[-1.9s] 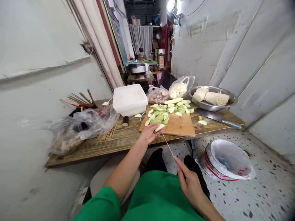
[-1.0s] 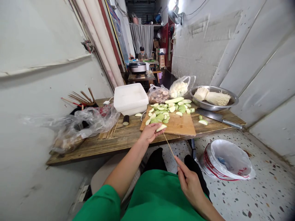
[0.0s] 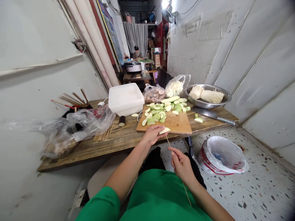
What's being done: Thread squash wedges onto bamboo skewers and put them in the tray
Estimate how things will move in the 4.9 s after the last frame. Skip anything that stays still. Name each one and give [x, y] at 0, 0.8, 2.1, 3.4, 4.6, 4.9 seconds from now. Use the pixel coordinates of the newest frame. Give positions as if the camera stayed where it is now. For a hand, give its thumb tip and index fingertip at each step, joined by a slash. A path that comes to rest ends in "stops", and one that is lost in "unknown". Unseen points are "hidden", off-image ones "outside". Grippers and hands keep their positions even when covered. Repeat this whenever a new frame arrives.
pale green squash wedge: [165, 131] [166, 133] [167, 135] [170, 134] [169, 135] [165, 131]
left hand: [165, 127]/[166, 127] [167, 129]/[167, 130] [167, 132]/[167, 132] [169, 132]/[169, 131] [169, 134]/[169, 132] [164, 130]/[165, 128]
right hand: [171, 152]/[168, 148] [171, 152]/[166, 149] [170, 152]/[166, 147] [171, 149]/[167, 144] [170, 151]/[169, 142] [170, 153]/[168, 144]

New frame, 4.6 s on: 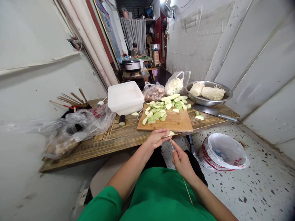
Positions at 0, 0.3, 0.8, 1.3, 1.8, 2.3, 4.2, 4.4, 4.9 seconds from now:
bamboo skewer: [181, 170] [180, 170] [179, 170] [180, 171] [180, 170] [179, 169] hidden [176, 156] [172, 147]
pale green squash wedge: [170, 134] [166, 130] [165, 130] [165, 130] [166, 130] [168, 131] [172, 137] [167, 132] [169, 136]
left hand: [170, 133]/[170, 130] [165, 129]/[166, 127] [164, 128]/[164, 126] [164, 128]/[165, 126] [166, 128]/[166, 127] [167, 129]/[167, 127] [172, 135]/[171, 134] [166, 131]/[165, 130] [169, 134]/[169, 133]

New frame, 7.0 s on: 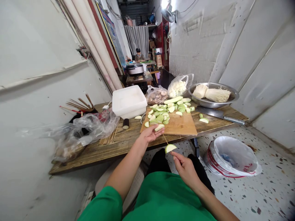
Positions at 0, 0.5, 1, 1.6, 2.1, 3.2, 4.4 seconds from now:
pale green squash wedge: [159, 128] [161, 128] [163, 130] [165, 131] [165, 133] [169, 137] [172, 137]
pale green squash wedge: hidden hidden [154, 123] [154, 123] [154, 123] [154, 123] [146, 125]
left hand: [158, 125]/[159, 124] [160, 125]/[160, 125] [163, 127]/[163, 127] [164, 129]/[165, 129] [164, 131]/[165, 131] [169, 134]/[169, 134] [149, 128]/[147, 122]
right hand: [174, 157]/[169, 153] [175, 157]/[170, 153] [175, 157]/[170, 153] [175, 158]/[169, 153] [175, 158]/[170, 153] [175, 156]/[173, 149] [177, 153]/[174, 145]

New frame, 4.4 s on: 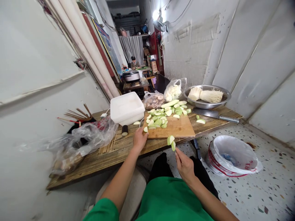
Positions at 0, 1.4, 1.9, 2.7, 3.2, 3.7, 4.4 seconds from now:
bamboo skewer: [175, 152] [171, 156] stops
pale green squash wedge: [173, 146] [169, 150] [169, 151] stops
pale green squash wedge: [171, 140] [166, 145] [165, 146] [166, 146] [166, 146] [166, 146] [168, 145]
pale green squash wedge: [145, 130] [156, 130] [158, 131] [158, 131] [158, 131] [159, 131] [163, 134]
left hand: [148, 133]/[146, 127] [155, 128]/[156, 128] [156, 129]/[157, 128] [157, 129]/[159, 128] [157, 129]/[158, 128] [158, 130]/[159, 129] [162, 132]/[163, 132]
right hand: [177, 155]/[174, 148] [173, 159]/[168, 155] stops

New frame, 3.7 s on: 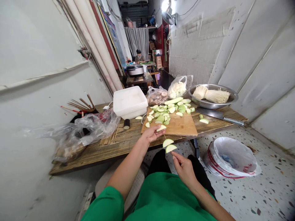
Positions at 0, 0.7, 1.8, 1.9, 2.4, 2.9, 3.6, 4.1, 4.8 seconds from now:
bamboo skewer: [172, 153] [174, 153] [175, 151] [176, 149] [178, 148] [178, 150] [178, 151] [185, 150] [183, 150]
pale green squash wedge: [171, 148] [173, 149] [174, 145] [175, 145] [178, 144] [177, 145] [177, 146] [185, 146] [182, 146]
pale green squash wedge: [168, 142] [170, 142] [172, 140] [173, 139] [176, 139] [175, 139] [175, 141] [183, 141] [180, 141]
pale green squash wedge: [161, 128] [165, 131] [170, 134] [171, 135] [174, 133] [173, 134] [173, 135] [182, 135] [179, 135]
left hand: [160, 127]/[161, 126] [165, 129]/[166, 128] [170, 133]/[172, 133] [167, 130]/[169, 130] [155, 122]/[156, 118] [159, 124]/[158, 120] [162, 123]/[161, 118] [171, 120]/[172, 121] [151, 123]/[145, 123]
right hand: [174, 157]/[169, 153] [175, 157]/[171, 153] [176, 154]/[172, 150] [178, 154]/[174, 149] [180, 153]/[176, 148] [179, 154]/[175, 149] [179, 155]/[175, 150] [186, 154]/[183, 150] [184, 155]/[180, 150]

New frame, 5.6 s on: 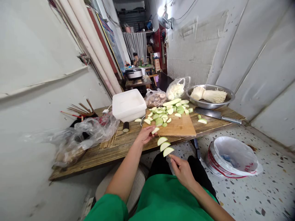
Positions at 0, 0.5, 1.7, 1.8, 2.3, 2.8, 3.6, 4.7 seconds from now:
left hand: [155, 128]/[156, 127] [158, 128]/[159, 128] [158, 128]/[160, 127] [159, 128]/[160, 127] stops

